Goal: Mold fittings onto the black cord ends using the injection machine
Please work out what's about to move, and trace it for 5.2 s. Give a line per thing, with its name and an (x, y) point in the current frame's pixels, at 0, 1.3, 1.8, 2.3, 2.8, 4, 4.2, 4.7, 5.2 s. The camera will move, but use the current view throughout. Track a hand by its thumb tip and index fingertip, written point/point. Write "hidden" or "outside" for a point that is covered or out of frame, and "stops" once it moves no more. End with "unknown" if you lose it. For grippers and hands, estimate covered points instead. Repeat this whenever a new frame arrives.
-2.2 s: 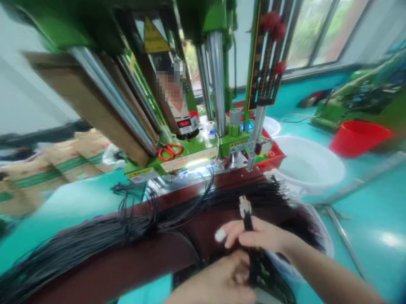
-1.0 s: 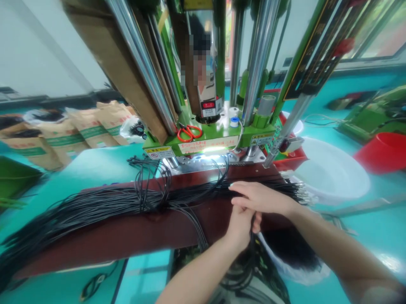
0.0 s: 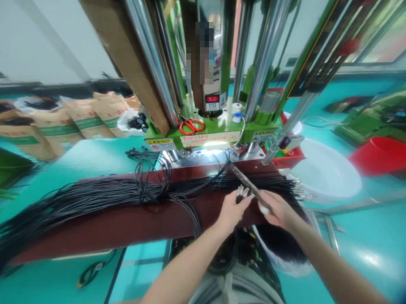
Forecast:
black cord bundle with metal tips: (240, 207) (244, 208) (242, 209) (233, 202) (239, 205) (245, 207) stops
slotted metal fixture bar: (250, 186) (256, 183) (248, 183) (250, 177) (250, 176) (254, 181) stops
left hand: (252, 196)/(247, 198) (255, 199)/(250, 203) (252, 198)/(247, 204) (234, 180)/(235, 185) (246, 188)/(243, 194) (252, 189)/(245, 195) (257, 191)/(249, 198) (256, 192)/(248, 198) (239, 182)/(239, 188)
right hand: (259, 192)/(257, 200) (266, 195)/(260, 187) (259, 198)/(253, 188) (264, 184)/(259, 178) (251, 185)/(251, 189) (265, 204)/(259, 186) stops

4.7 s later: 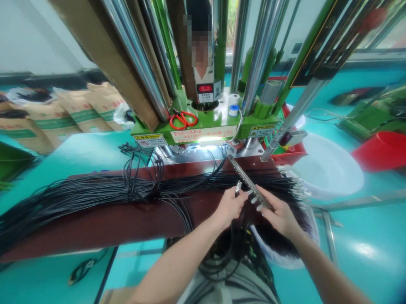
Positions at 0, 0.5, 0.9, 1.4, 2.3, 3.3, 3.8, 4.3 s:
slotted metal fixture bar: (250, 182) (252, 181) (251, 185) (248, 188) (247, 191) (246, 193) (248, 191) hidden
left hand: (251, 191)/(243, 197) (234, 182)/(234, 187) (245, 187)/(242, 200) (242, 186)/(240, 199) (239, 187)/(229, 203) (231, 185)/(225, 204) (231, 180)/(227, 192) (219, 193)/(217, 197)

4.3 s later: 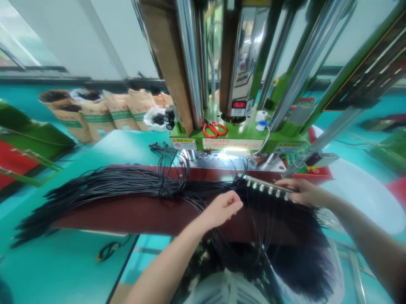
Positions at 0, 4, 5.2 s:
left hand: (241, 203)/(238, 207) (250, 153)/(252, 155) unknown

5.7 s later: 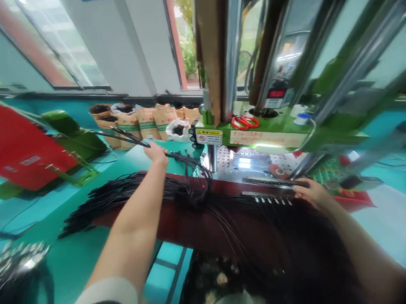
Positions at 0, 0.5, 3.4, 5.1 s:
black cord bundle with metal tips: (276, 215) (276, 215) (259, 179) (260, 178)
slotted metal fixture bar: (268, 195) (268, 195) (254, 160) (254, 161)
slotted metal fixture bar: (274, 182) (266, 185) hidden hidden
black cord bundle with molded ends: (152, 149) (187, 163) stops
left hand: (158, 139)/(167, 140) (189, 151)/(188, 152) (249, 160)/(245, 158) (256, 161)/(255, 156)
right hand: (295, 185)/(295, 183) (298, 195)/(287, 190) (262, 160)/(261, 160) (257, 163)/(255, 159)

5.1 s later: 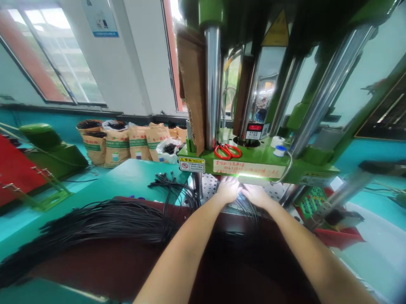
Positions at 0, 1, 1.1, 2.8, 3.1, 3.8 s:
black cord bundle with metal tips: (247, 205) (247, 206) (248, 207) (237, 194) (237, 200) (269, 228)
slotted metal fixture bar: (241, 186) (240, 190) (240, 190) (234, 177) (234, 180) (239, 183)
right hand: (243, 189)/(242, 185) (243, 188)/(242, 184) (243, 187)/(243, 184) (235, 170)/(234, 169) (251, 181)/(249, 177) outside/(329, 303)

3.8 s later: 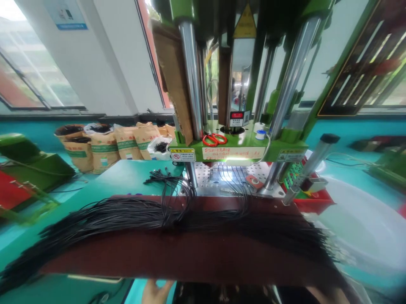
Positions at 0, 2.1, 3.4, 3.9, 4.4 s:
black cord bundle with metal tips: hidden hidden (292, 226) (286, 219) (284, 264)
right hand: (305, 277)/(305, 251) (312, 283)/(309, 273) (316, 285)/(310, 271) outside/(316, 296) (304, 241)/(288, 237)

